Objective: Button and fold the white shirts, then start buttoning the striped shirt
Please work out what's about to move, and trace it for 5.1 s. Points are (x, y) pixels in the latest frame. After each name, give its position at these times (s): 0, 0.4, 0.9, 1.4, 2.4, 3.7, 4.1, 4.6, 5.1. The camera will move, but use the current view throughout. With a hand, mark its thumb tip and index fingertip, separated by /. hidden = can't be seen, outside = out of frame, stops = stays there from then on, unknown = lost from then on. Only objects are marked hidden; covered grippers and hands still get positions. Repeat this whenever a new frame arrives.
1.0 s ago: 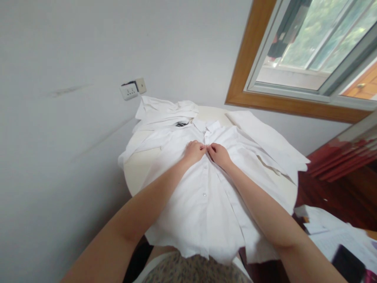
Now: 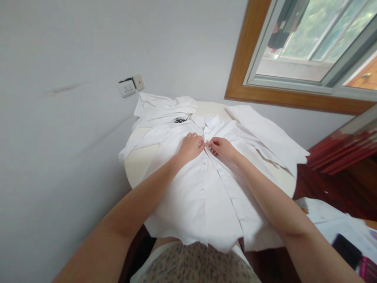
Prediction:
left hand: (204, 144)/(202, 145) (207, 164)/(204, 162) (208, 162)/(203, 165) (204, 157)/(201, 167) (205, 161)/(200, 167) (203, 163)/(202, 168) (205, 164)/(201, 168) (205, 162)/(201, 167) (204, 164)/(202, 163)
right hand: (209, 144)/(210, 148) (217, 166)/(218, 167) (222, 163)/(220, 164) (209, 162)/(206, 163) (211, 164)/(204, 163) (207, 165)/(204, 163) (207, 165)/(204, 165) (206, 160)/(208, 168) (207, 160)/(208, 167)

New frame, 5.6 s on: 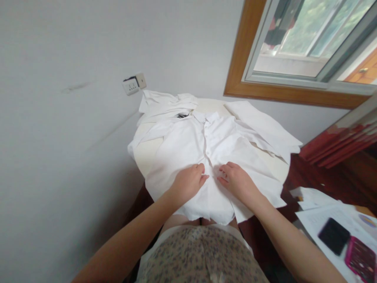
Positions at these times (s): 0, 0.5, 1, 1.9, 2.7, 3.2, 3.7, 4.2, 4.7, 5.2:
left hand: (206, 176)/(203, 175) (208, 178)/(205, 175) (208, 177)/(206, 177) (203, 179)/(203, 183) stops
right hand: (220, 176)/(219, 174) (222, 175)/(220, 177) (220, 170)/(219, 172) (212, 180)/(209, 178) (212, 181)/(206, 179) (209, 181)/(205, 180) (208, 181)/(205, 179) (209, 180)/(206, 178) (206, 176)/(207, 182) (208, 175)/(212, 184)

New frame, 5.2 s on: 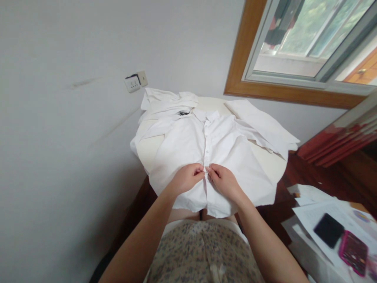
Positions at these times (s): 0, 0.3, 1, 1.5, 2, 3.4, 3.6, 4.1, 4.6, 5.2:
left hand: (203, 173)/(204, 177) (204, 173)/(203, 177) (204, 174)/(199, 183) (208, 140)/(214, 136) (206, 136)/(206, 130) (197, 123)/(197, 119) (198, 117)/(197, 116) (196, 118)/(197, 115) (187, 114)/(185, 114) (186, 113)/(185, 112)
right hand: (208, 169)/(212, 178) (208, 168)/(212, 178) (208, 172)/(209, 178) (229, 154)/(226, 146) (230, 162)/(233, 151) (208, 128)/(203, 127) (214, 124)/(211, 122) (216, 119)/(216, 118) (215, 117)/(216, 118) (217, 115)/(218, 113)

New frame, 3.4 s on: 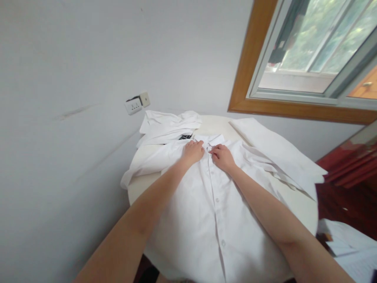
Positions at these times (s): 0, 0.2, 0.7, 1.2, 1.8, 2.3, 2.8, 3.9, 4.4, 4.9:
left hand: (203, 147)/(203, 142) (204, 140)/(202, 138) (201, 141)/(203, 137) (191, 138)/(189, 137) (190, 136)/(189, 135) (194, 139)/(189, 140) (193, 135)/(191, 135) (192, 134)/(193, 133) (210, 156)/(209, 149) (182, 166)/(182, 157)
right hand: (215, 154)/(210, 153) (222, 149)/(218, 146) (223, 142)/(223, 140) (223, 140)/(223, 140) (225, 138)/(226, 135) (229, 141)/(231, 140) (235, 132)/(236, 133) (234, 137)/(234, 136) (215, 153)/(217, 146) (249, 163)/(249, 157)

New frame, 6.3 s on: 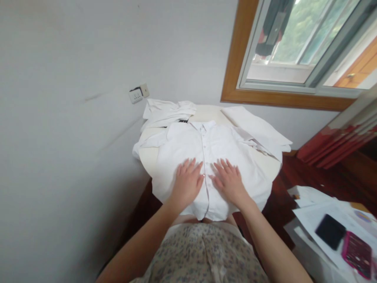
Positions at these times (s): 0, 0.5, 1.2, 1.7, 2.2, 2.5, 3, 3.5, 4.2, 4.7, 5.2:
left hand: (199, 176)/(200, 165) (186, 184)/(188, 172) (203, 160)/(205, 152) (160, 139)/(162, 134) (139, 143)/(137, 142) (131, 150)/(126, 154) (115, 129)/(113, 132) (197, 129)/(198, 135) (174, 150)/(174, 143) (168, 145)/(172, 144) (158, 147)/(158, 144)
right hand: (217, 177)/(217, 165) (236, 184)/(237, 170) (212, 150)/(214, 137) (199, 142)/(200, 136) stops

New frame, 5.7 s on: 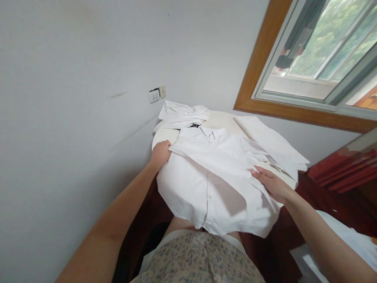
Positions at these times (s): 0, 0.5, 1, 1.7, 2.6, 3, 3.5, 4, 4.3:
left hand: (168, 150)/(171, 147) (171, 150)/(175, 148) (162, 152)/(167, 153) (175, 144)/(171, 146) (188, 140)/(183, 134) stops
right hand: (250, 172)/(248, 176) (250, 188)/(252, 190) (249, 187)/(253, 191) (246, 185)/(250, 188) (249, 184)/(254, 187) (251, 181)/(255, 180) (188, 162)/(192, 152) (204, 177)/(203, 165) (222, 190)/(218, 175)

